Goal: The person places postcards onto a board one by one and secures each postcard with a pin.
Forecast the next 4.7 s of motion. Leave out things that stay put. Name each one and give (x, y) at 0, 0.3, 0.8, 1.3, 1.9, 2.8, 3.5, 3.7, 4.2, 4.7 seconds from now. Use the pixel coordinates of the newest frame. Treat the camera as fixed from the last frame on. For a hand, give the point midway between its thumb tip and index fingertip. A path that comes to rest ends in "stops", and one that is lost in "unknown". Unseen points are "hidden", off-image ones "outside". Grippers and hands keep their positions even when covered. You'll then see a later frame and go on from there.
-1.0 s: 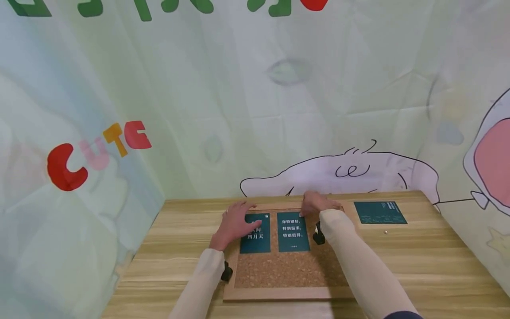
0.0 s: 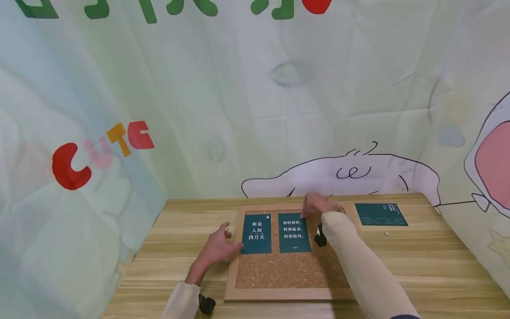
teal postcard with small corner text: (381, 214) (381, 214) (381, 214) (381, 214) (381, 214) (379, 215) (389, 218) (391, 219) (392, 219) (389, 214)
right hand: (295, 209) (295, 210) (295, 210) (294, 210) (294, 199) (356, 199) (380, 212) (385, 214) (387, 215) (382, 209)

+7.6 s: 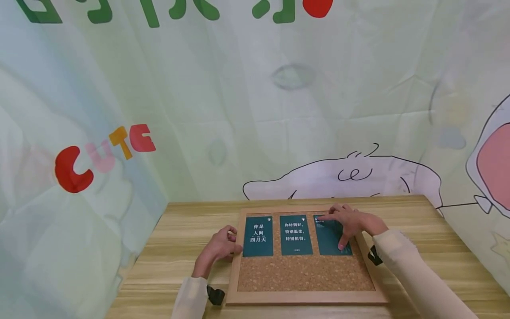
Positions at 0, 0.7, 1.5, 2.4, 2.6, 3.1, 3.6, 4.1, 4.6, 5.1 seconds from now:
left hand: (231, 240) (231, 239) (276, 221) unknown
right hand: (316, 232) (317, 231) (317, 231) (316, 230) (316, 230) (316, 230) (335, 220) (375, 239) (374, 236) (373, 233)

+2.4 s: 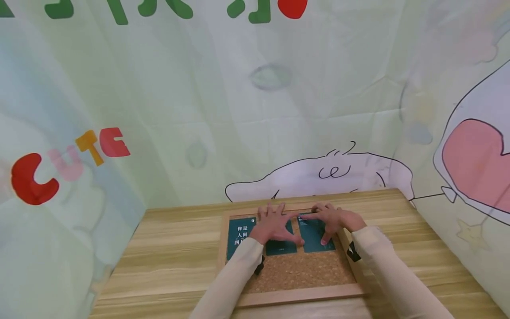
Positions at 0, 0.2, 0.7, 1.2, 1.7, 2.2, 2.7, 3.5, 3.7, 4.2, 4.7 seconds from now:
small white push pin: hidden hidden hidden hidden (368, 233) (366, 233) (365, 229) (332, 211) (325, 210) (322, 212) (321, 212)
right hand: (300, 228) (300, 228) (300, 228) (317, 218) (355, 233) (355, 231) (354, 227) (322, 210) (315, 209) (311, 212) (310, 211)

